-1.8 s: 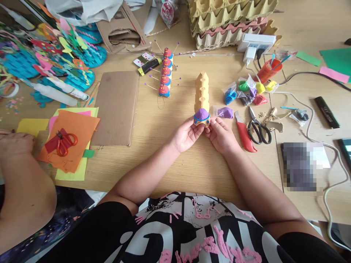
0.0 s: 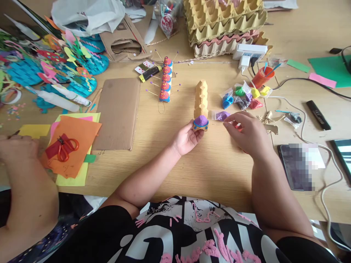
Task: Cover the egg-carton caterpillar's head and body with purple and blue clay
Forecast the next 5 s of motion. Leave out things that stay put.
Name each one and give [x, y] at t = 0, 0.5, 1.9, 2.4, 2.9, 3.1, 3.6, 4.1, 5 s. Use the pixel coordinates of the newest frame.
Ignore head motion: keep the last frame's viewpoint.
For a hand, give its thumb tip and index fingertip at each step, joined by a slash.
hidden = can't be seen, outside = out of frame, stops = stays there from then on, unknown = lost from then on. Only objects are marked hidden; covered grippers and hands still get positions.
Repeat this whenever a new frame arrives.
thin blue sculpting tool: [284, 112] [284, 112] [230, 115] [226, 130] [230, 131] [230, 128] [223, 120] [219, 130] [222, 130]
right hand: [225, 123]/[224, 124] [259, 124]/[257, 122] [226, 114]/[224, 109] [216, 133]/[218, 137] [216, 131]/[219, 137] [216, 131]/[222, 133] [217, 117]/[220, 123] [206, 129]/[207, 130] [208, 129]/[210, 129]

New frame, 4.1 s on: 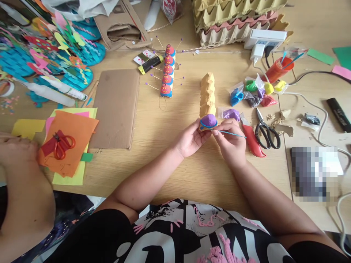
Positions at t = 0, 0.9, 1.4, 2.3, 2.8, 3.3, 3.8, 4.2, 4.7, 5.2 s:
left hand: [200, 119]/[207, 117] [201, 118]/[208, 119] [205, 118]/[210, 121] stops

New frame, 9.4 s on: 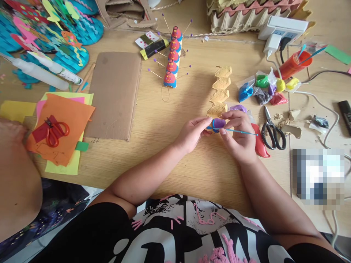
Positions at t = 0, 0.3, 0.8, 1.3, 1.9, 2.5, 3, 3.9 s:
left hand: [215, 116]/[215, 124] [215, 115]/[216, 123] [215, 117]/[216, 124] [216, 118]/[215, 126] [219, 121]/[213, 130] [216, 120]/[215, 127] [217, 121]/[216, 128] [214, 118]/[212, 131]

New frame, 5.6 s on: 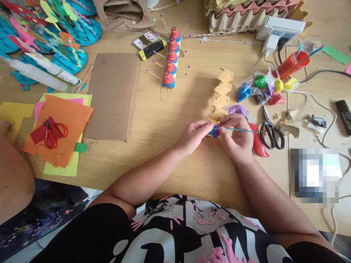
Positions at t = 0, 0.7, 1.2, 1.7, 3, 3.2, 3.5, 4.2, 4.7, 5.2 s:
yellow egg-carton strip with purple and blue clay head: [222, 103] [222, 103] [222, 103] [223, 103] [222, 103] [222, 104] [222, 104] [221, 102] [215, 95] [215, 96]
thin blue sculpting tool: [237, 130] [240, 130] [237, 128] [240, 128] [238, 128] [239, 128] [236, 127] [245, 128] [240, 130] [236, 130]
left hand: [215, 122]/[215, 130] [214, 121]/[215, 130] [214, 122]/[214, 132] [215, 123]/[216, 132] [214, 123]/[215, 132] [215, 123]/[215, 132] [215, 122]/[215, 132] [213, 119]/[213, 128] [203, 109]/[209, 116] [207, 112]/[213, 115]
right hand: [219, 128]/[222, 129] [221, 128]/[223, 130] [218, 127]/[223, 128] [221, 126]/[225, 128] [220, 127]/[223, 129] [221, 126]/[224, 128] [222, 125]/[224, 128] [227, 125]/[229, 126] [222, 128]/[224, 127] [219, 128]/[220, 128]

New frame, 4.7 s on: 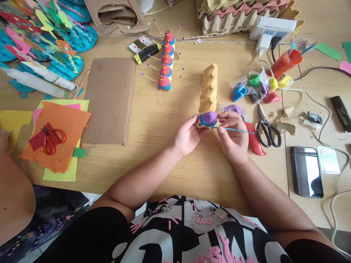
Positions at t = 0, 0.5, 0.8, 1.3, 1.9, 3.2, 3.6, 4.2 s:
thin blue sculpting tool: [235, 130] [231, 130] [231, 129] [231, 126] [234, 127] [232, 124] stops

